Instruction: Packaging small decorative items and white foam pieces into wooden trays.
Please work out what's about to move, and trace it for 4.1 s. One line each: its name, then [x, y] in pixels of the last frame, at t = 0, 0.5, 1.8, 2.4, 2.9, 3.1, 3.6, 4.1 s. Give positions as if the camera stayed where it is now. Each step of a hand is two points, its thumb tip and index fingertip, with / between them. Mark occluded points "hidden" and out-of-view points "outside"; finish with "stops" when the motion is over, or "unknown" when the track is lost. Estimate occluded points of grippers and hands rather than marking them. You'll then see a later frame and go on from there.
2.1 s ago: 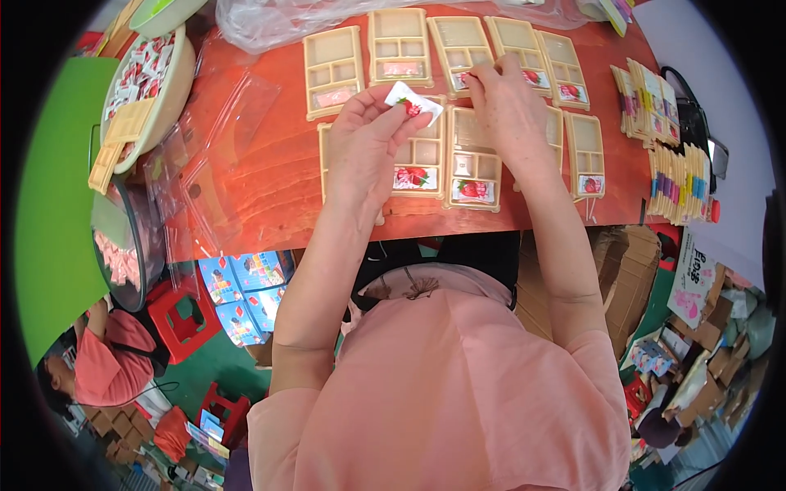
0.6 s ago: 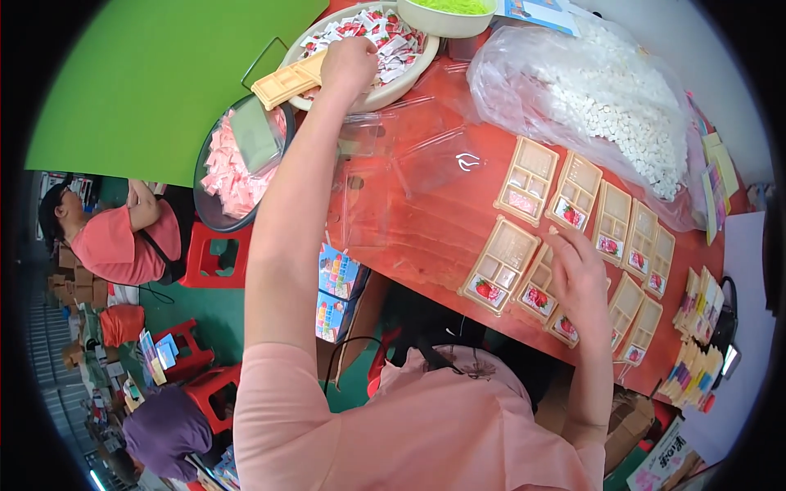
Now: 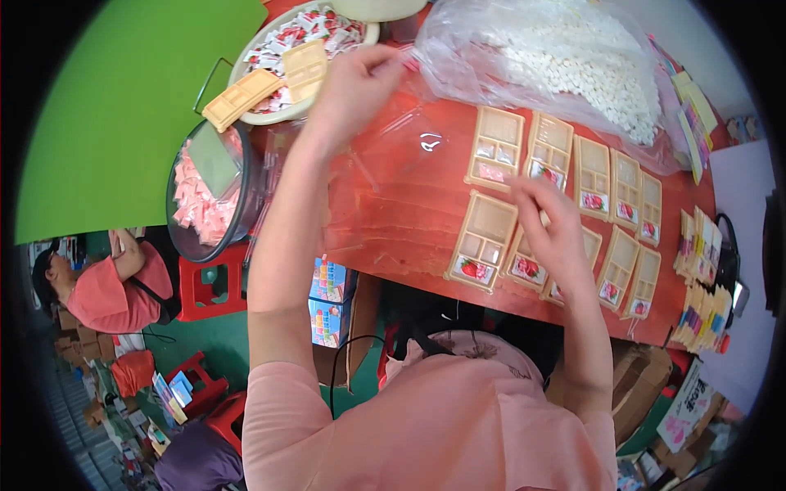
strawberry-print sachet: [408, 59] [506, 160] [484, 169] stops
left hand: [394, 64]/[392, 56] [479, 144]/[474, 132] [386, 254]/[384, 240] [206, 185]/[199, 178] [213, 180]/[203, 178] [221, 185]/[210, 180] [465, 176]/[464, 163] [474, 179]/[471, 166]
right hand: [518, 197]/[512, 183] [518, 161]/[516, 161] [512, 241]/[504, 230] [496, 277]/[489, 263] [465, 275]/[464, 252] [467, 276]/[463, 254] [548, 177]/[551, 158] [561, 81]/[558, 69]

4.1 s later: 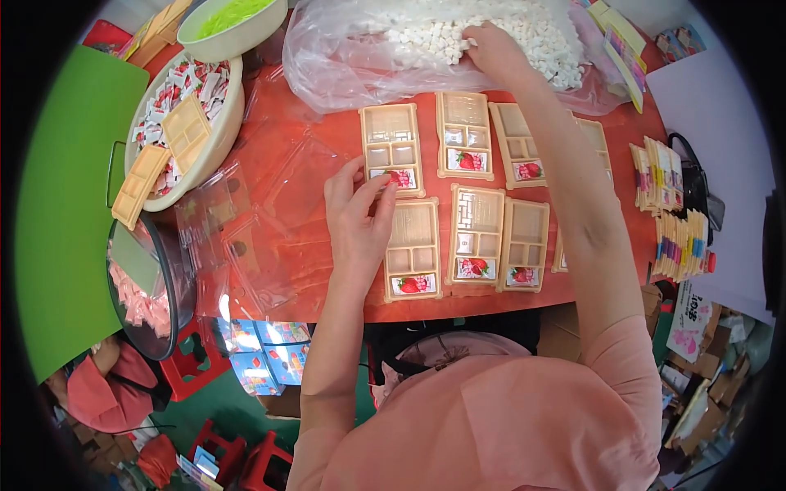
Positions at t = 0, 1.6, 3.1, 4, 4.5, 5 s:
handful of white foam pieces: [468, 44] [403, 120] [390, 125] stops
handful of white foam pieces: hidden hidden hidden [457, 57] [493, 42] [464, 106]
right hand: [466, 48]/[460, 36] [478, 31]/[477, 22] [403, 107]/[407, 99] [451, 69]/[449, 53] [479, 44]/[477, 34] [453, 113]/[461, 93]

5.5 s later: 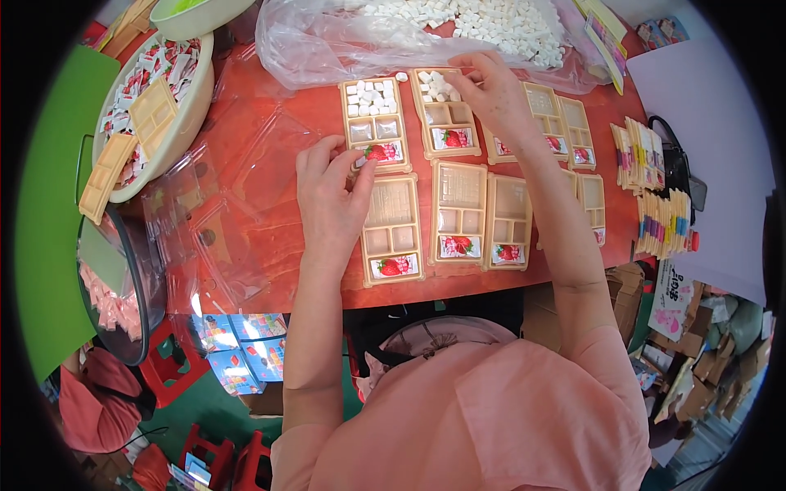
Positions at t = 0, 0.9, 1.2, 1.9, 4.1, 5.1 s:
handful of white foam pieces: [437, 87] [428, 89] [433, 88] [444, 87] [454, 85] [454, 85]
right hand: [450, 76]/[453, 65] [421, 79]/[425, 70] [402, 81]/[410, 71] [462, 84]/[460, 74] [511, 96]/[510, 83] [493, 97]/[502, 93]

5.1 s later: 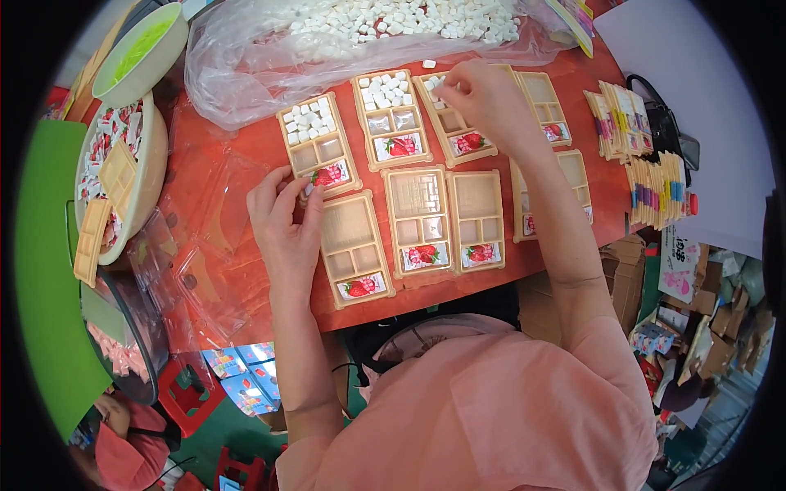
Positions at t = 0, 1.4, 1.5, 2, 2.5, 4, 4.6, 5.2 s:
handful of white foam pieces: [436, 91] [452, 87] stops
handful of white foam pieces: hidden hidden hidden [377, 24] [436, 2] [473, 65] [494, 80] [493, 83]
left hand: [316, 193]/[303, 181] [314, 189]/[302, 176] [312, 190]/[300, 178] [311, 200]/[299, 188] [301, 200]/[290, 190] [308, 194]/[297, 182] stops
right hand: [442, 88]/[454, 81] [460, 74]/[464, 72] [462, 67]/[463, 65] [370, 36]/[382, 7] [427, 8]/[424, 5] [465, 62]/[466, 57] [488, 78]/[490, 68] [492, 80]/[494, 84]

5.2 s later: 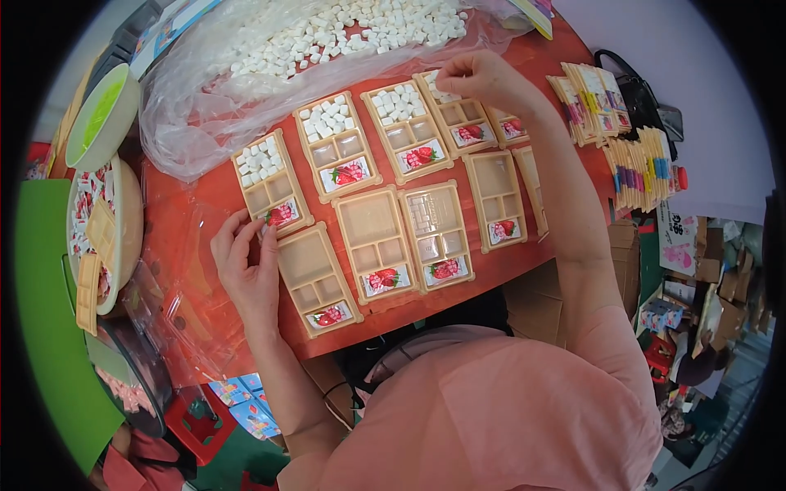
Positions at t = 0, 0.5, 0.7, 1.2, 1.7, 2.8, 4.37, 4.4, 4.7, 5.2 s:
handful of white foam pieces: hidden hidden hidden hidden [386, 29] [494, 82] [486, 87] [486, 87] [487, 89] hidden
left hand: [271, 230]/[260, 222] [270, 231]/[259, 223] [269, 232]/[258, 224] [271, 233]/[261, 225] [267, 233]/[257, 224] [260, 230]/[255, 223] [249, 232]/[249, 222] [249, 233]/[248, 223] [251, 232]/[250, 223] [257, 232]/[252, 224]
right hand: [440, 84]/[444, 88] [474, 85]/[472, 79] [467, 86]/[462, 77] [400, 24]/[415, 12] [372, 32]/[374, 21] [489, 82]/[489, 66] [494, 61]/[495, 58] [498, 64]/[498, 61] [495, 82]/[493, 72] [437, 64]/[441, 60]

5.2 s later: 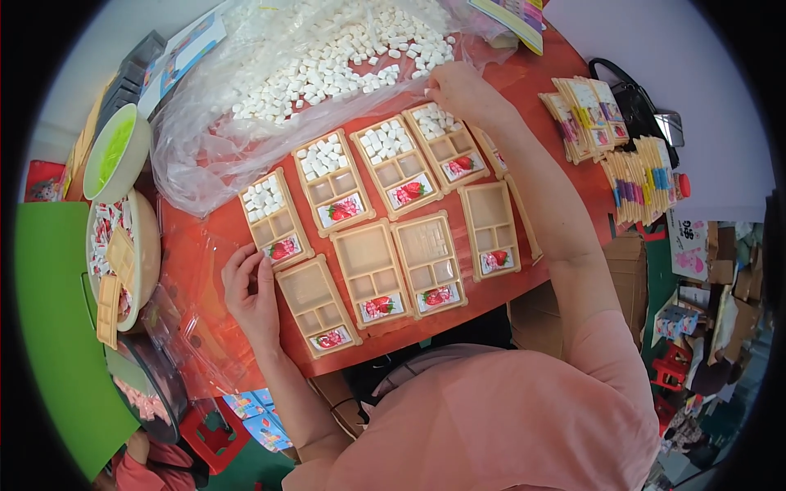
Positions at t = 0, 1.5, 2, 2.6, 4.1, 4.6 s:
left hand: [264, 261]/[260, 253] [258, 253]/[255, 245] [295, 294]/[279, 280] [304, 299]/[292, 288] [321, 323]/[310, 317] [344, 314]/[325, 310]
right hand: [429, 91]/[433, 85] [393, 76]/[390, 71] [312, 293]/[292, 278] [312, 262]/[300, 256] [343, 46]/[344, 35] [321, 89]/[322, 79]

